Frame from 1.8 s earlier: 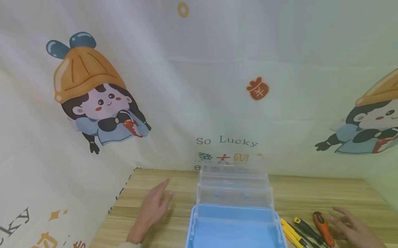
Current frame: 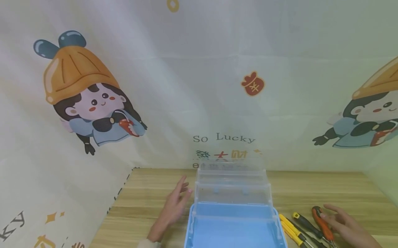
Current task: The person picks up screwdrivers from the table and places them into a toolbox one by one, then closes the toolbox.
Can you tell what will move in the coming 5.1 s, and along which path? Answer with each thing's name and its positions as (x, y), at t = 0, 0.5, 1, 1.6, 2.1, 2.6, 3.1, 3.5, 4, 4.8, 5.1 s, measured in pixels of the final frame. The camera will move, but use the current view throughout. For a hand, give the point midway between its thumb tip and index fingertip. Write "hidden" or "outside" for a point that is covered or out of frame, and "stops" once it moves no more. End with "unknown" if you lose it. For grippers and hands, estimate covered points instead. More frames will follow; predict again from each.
orange and black screwdriver: (323, 224) (323, 224) (323, 224) (323, 224) (324, 223) (325, 219) (326, 215) (327, 211) (327, 206) (328, 202) (327, 201)
left hand: (185, 177) (193, 175) (197, 174) stops
right hand: (308, 203) (306, 204) (306, 204) (305, 206) (306, 205) (307, 201) (308, 197) (310, 193) (312, 188) (312, 184) (311, 183)

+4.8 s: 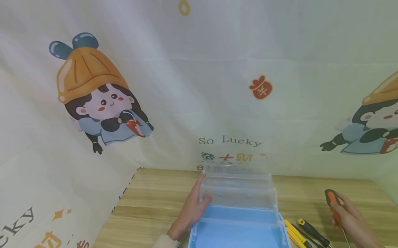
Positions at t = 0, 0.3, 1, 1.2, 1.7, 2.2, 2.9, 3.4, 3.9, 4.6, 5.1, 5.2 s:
orange and black screwdriver: (335, 209) (334, 207) (329, 203) (326, 202) (321, 197) (316, 195) (308, 193) (300, 192) (288, 194) (263, 200) (245, 207) (243, 208)
right hand: (319, 189) (318, 189) (311, 185) (309, 183) (304, 180) (300, 178) (290, 174) (282, 175) (270, 180) (246, 188) (229, 196) (227, 197)

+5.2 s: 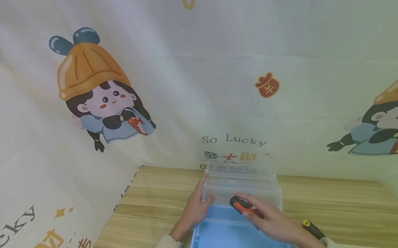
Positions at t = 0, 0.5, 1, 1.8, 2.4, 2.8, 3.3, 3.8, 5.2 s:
orange and black screwdriver: (247, 209) (239, 213) (235, 216) (230, 230) (226, 238) (226, 239) (229, 235) (231, 236) (230, 243)
right hand: (231, 197) (223, 202) (218, 205) (214, 219) (211, 225) (211, 227) (214, 224) (214, 226) (215, 232)

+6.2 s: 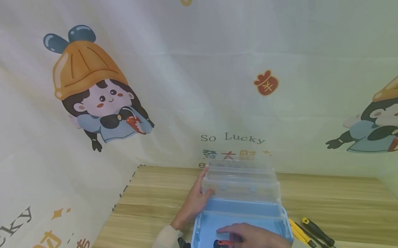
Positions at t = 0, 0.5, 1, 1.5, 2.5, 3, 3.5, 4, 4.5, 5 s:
right hand: (215, 233) (217, 231) (216, 231) (220, 231) (242, 215) (257, 207) (271, 201) (284, 197) (291, 199) (298, 204)

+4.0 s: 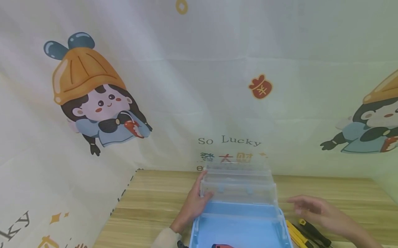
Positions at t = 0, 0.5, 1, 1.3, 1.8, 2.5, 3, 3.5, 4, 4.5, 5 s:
black screwdriver with yellow cap: (315, 232) (315, 232) (315, 232) (315, 232) (315, 232) (314, 231) (315, 229) (315, 227) (318, 224) stops
right hand: (280, 199) (288, 200) (295, 205) (297, 209) (295, 214) (296, 220) (296, 219) (296, 215) (298, 211) stops

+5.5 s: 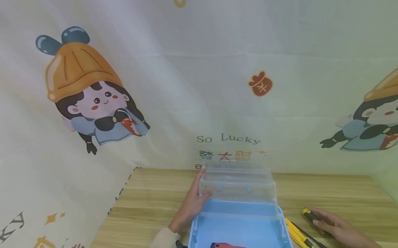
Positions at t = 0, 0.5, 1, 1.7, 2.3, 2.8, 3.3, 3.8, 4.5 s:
black screwdriver with yellow cap: (318, 222) (317, 222) (317, 220) (315, 212) (314, 207) (313, 204) (310, 203) (305, 203) (297, 202)
right hand: (296, 207) (295, 208) (295, 206) (293, 199) (293, 195) (291, 192) (289, 190) (283, 191) (276, 190)

